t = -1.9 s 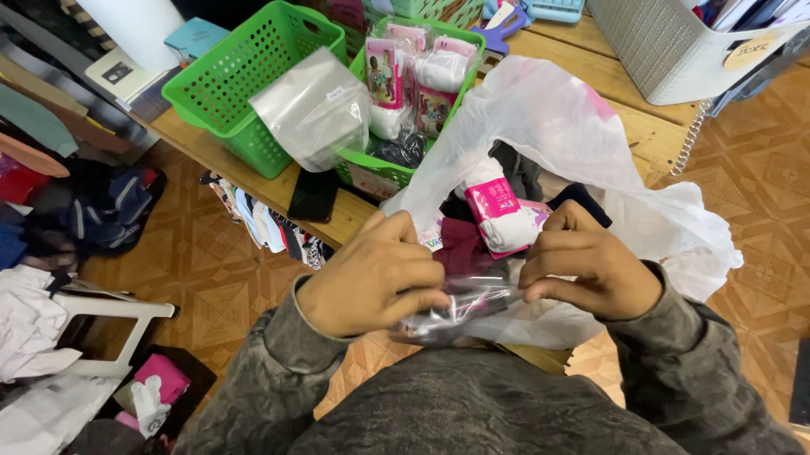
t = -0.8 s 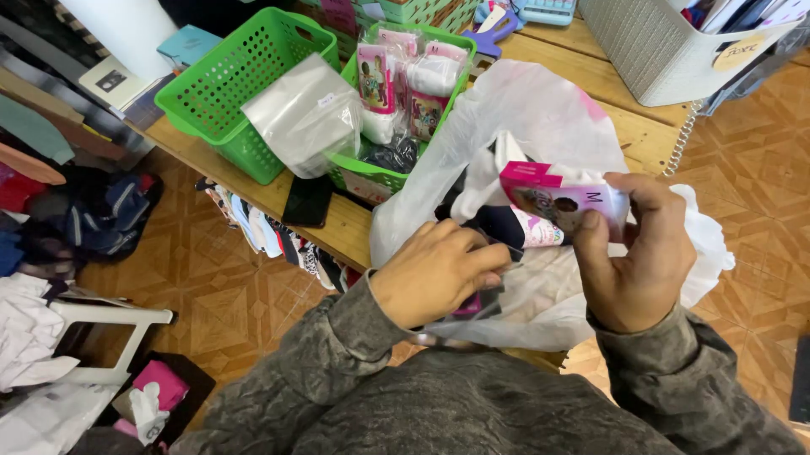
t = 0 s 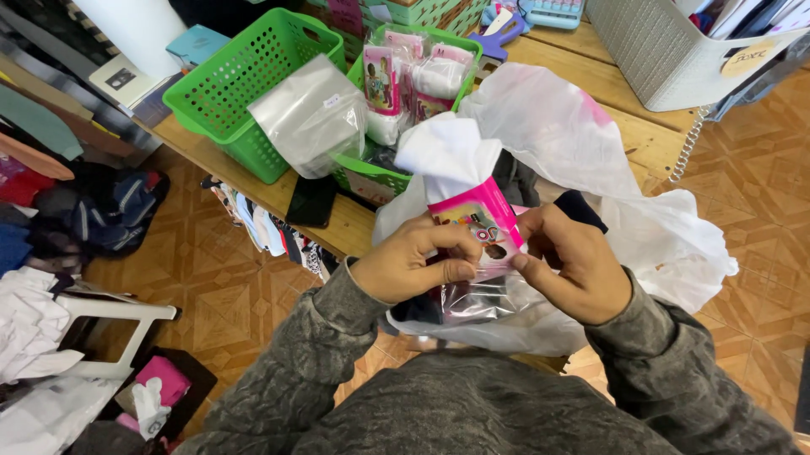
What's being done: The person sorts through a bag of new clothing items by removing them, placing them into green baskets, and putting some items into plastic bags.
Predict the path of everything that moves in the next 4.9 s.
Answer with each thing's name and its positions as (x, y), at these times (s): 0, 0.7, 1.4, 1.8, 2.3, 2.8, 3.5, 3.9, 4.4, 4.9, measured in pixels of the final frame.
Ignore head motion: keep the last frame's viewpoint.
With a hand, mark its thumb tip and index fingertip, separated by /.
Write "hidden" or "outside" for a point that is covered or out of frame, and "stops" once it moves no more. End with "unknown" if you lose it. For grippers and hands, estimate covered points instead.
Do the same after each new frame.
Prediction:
white socks with pink size M label: (466, 196) (500, 236) (508, 291) (495, 294) (526, 306) (516, 302) (488, 286) (449, 30) (415, 86) (420, 83)
small clear plastic bag: (475, 293) (481, 283) (482, 296) (495, 263) (525, 276) (531, 266) (489, 286) (436, 38) (415, 88) (420, 83)
left hand: (475, 274)/(473, 267) (477, 254)/(477, 232) (496, 237)/(481, 222) (450, 198)/(476, 140) (509, 314)/(533, 257) (524, 286)/(537, 255) (503, 289)/(506, 258) (369, 70)/(352, 36) (403, 160)/(395, 155) (398, 136)/(389, 130)
right hand: (520, 259)/(525, 234) (519, 242)/(526, 166) (529, 247)/(520, 224) (511, 235)/(519, 235) (512, 219)/(534, 209) (569, 144)/(592, 135) (498, 304)/(494, 231) (465, 37)/outside (429, 97)/(426, 56) (425, 109)/(434, 91)

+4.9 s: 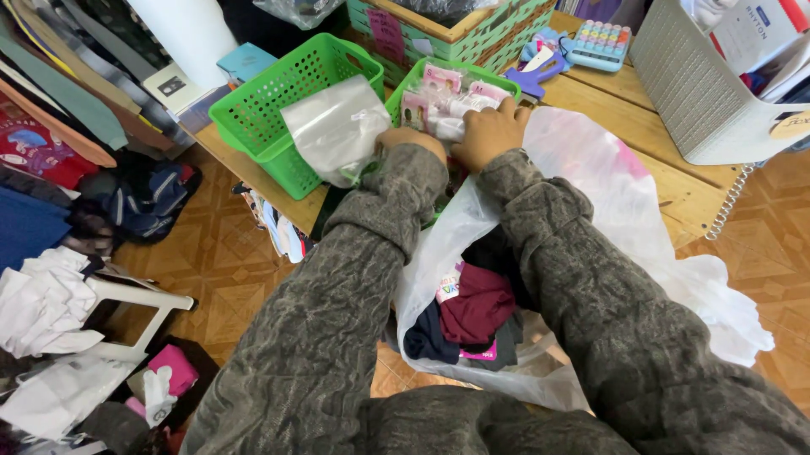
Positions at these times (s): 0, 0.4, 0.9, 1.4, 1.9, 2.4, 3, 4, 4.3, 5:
white socks with pink size M label: (458, 119) (461, 119) (462, 139) stops
white socks with pink size L label: hidden hidden hidden hidden (575, 192) (515, 272) (482, 304) (468, 298) stops
small clear plastic bag: (458, 119) (461, 119) (462, 139) stops
small clear plastic bag: hidden hidden hidden hidden hidden hidden hidden (373, 126) (389, 143) (376, 224)
left hand: (431, 167)/(422, 159) (441, 163)/(439, 167) (538, 219)/(535, 215) (530, 237)/(518, 221) (571, 188)/(551, 183) (514, 256)/(515, 234) (450, 267)/(426, 242) (358, 209)/(355, 197) (393, 191)/(389, 175) (380, 199)/(389, 186)
right hand: (460, 142)/(471, 126) (462, 143)/(479, 102) (603, 270)/(585, 246) (634, 189)/(635, 183) (608, 219)/(619, 194) (542, 325)/(530, 260) (526, 355)/(515, 290) (394, 116)/(404, 130) (411, 131)/(412, 118) (563, 331)/(570, 294)

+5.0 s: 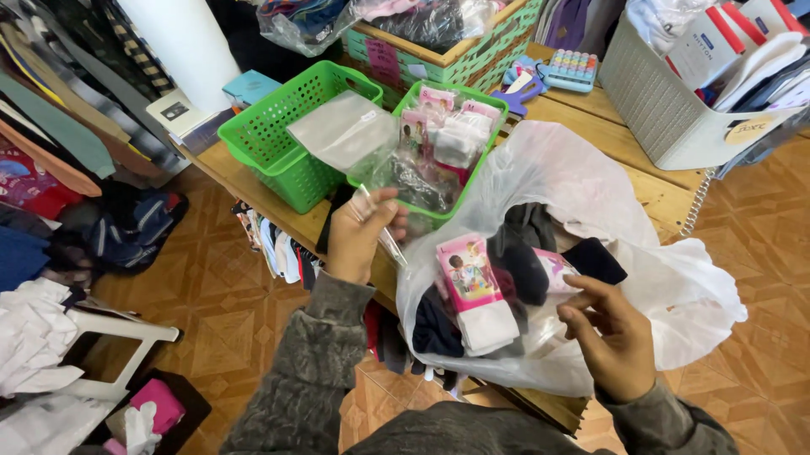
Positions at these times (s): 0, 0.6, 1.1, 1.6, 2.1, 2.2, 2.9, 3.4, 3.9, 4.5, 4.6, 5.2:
white socks with pink size L label: (476, 293) (476, 293) (476, 293) (476, 293) (484, 281) (499, 268) (542, 274) (508, 276) (536, 269) (506, 306) (505, 294) (497, 308)
small clear plastic bag: (383, 227) (521, 289) (490, 364) (475, 395) (442, 401) (440, 396) (467, 362) (476, 356) (487, 344) (484, 319) (476, 315) (514, 278)
left hand: (388, 203)/(395, 193) (517, 282)/(522, 271) (511, 334)/(517, 310) (442, 407)/(415, 397) (449, 387)/(450, 378) (450, 381)/(450, 373) (481, 321)/(485, 312) (474, 314)/(469, 314) (490, 306)/(484, 286) (483, 233)/(480, 235) (480, 220)/(478, 226) (467, 328)/(484, 250)
right hand: (561, 316)/(565, 282) (544, 287)/(547, 268) (539, 343)/(544, 336) (510, 396)/(516, 378) (474, 282)/(473, 266) (495, 267)/(492, 248) (545, 287)/(528, 276) (527, 250)/(509, 277) (532, 276)/(517, 251) (510, 316)/(501, 267) (504, 317)/(502, 286) (549, 229)/(562, 226)

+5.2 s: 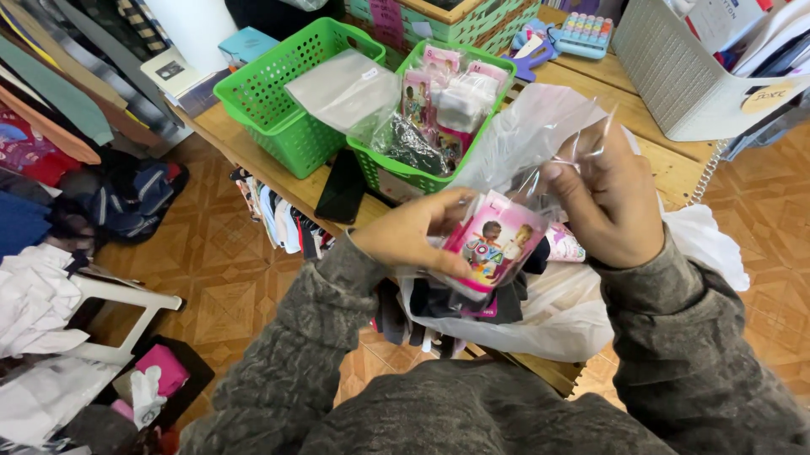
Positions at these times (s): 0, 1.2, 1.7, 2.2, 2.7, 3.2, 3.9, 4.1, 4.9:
white socks with pink size L label: (494, 246) (515, 230) (497, 242) (492, 272) (489, 248) (519, 258) (485, 234) (468, 225) (465, 224)
small clear plastic bag: (513, 221) (514, 230) (488, 238) (506, 253) (504, 231) (528, 218) (499, 185) (482, 168) (468, 175)
left hand: (464, 271)/(484, 198) (503, 271)/(489, 232) (476, 283)/(477, 258) (473, 324)/(468, 261) (491, 264)/(460, 239) (503, 296)/(470, 277) (446, 172)/(457, 162) (436, 168)/(445, 168) (406, 164)/(401, 164)
right hand: (550, 167)/(564, 165) (529, 227)/(522, 225) (511, 229)/(500, 203) (520, 209)/(514, 198) (515, 218)/(512, 207) (554, 183)/(555, 194) (572, 176)/(577, 186) (597, 152)/(592, 130) (471, 244)/(476, 194)

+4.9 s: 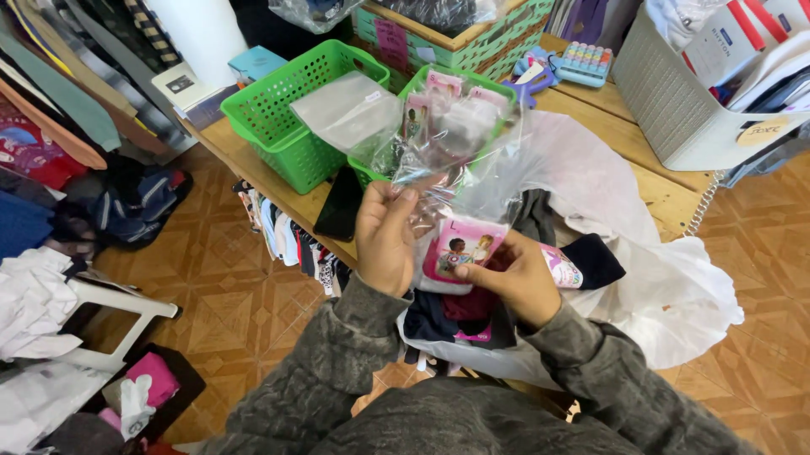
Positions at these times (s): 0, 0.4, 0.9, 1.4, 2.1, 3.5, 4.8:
white socks with pink size L label: (462, 255) (457, 275) (491, 235) (504, 117) (448, 157) (456, 173) (456, 173)
small clear plastic bag: (466, 209) (447, 275) (483, 234) (501, 106) (448, 157) (456, 173) (456, 173)
small clear plastic bag: hidden hidden hidden hidden hidden (435, 243) (441, 260)
left hand: (406, 193)/(402, 193) (382, 262)/(462, 237) (459, 274)/(467, 234) (396, 178)/(415, 156) (436, 184)/(431, 158) (402, 233)/(419, 252) (344, 236)/(359, 228)
right hand: (468, 273)/(474, 223) (463, 307)/(457, 270) (505, 256)/(513, 214) (505, 134)/(519, 114) (454, 165)/(462, 140) (494, 276)/(448, 264) (536, 269)/(527, 269)

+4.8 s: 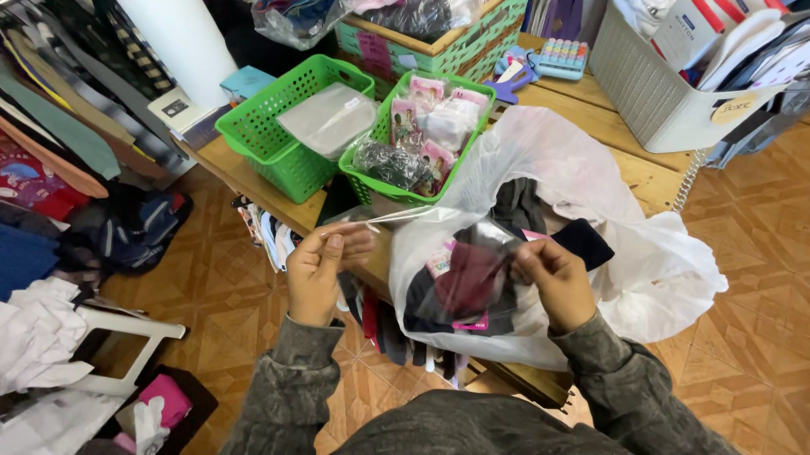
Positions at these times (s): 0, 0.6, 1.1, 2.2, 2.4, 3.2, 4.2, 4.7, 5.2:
white socks with pink size S label: hidden hidden hidden (546, 227) (541, 240) (562, 227) (565, 234) (532, 232) (544, 222)
small clear plastic bag: (430, 253) (438, 267) (463, 298) (451, 328) (455, 323) (489, 309) (492, 307) (475, 317) (492, 302)
left hand: (336, 236)/(350, 227) (343, 243)/(354, 244) (457, 322)/(479, 267) (469, 305)/(468, 296) (470, 300)/(469, 291) (492, 300)/(489, 297) (501, 292)/(503, 282) (480, 279)/(475, 269) (485, 266)/(479, 260)
right hand: (522, 256)/(514, 257) (528, 258)/(522, 269) (472, 301)/(468, 284) (559, 240)/(549, 234) (564, 261)/(553, 243) (526, 248)/(531, 230) (533, 246)/(524, 230) (524, 259)/(517, 248) (522, 248)/(521, 227)

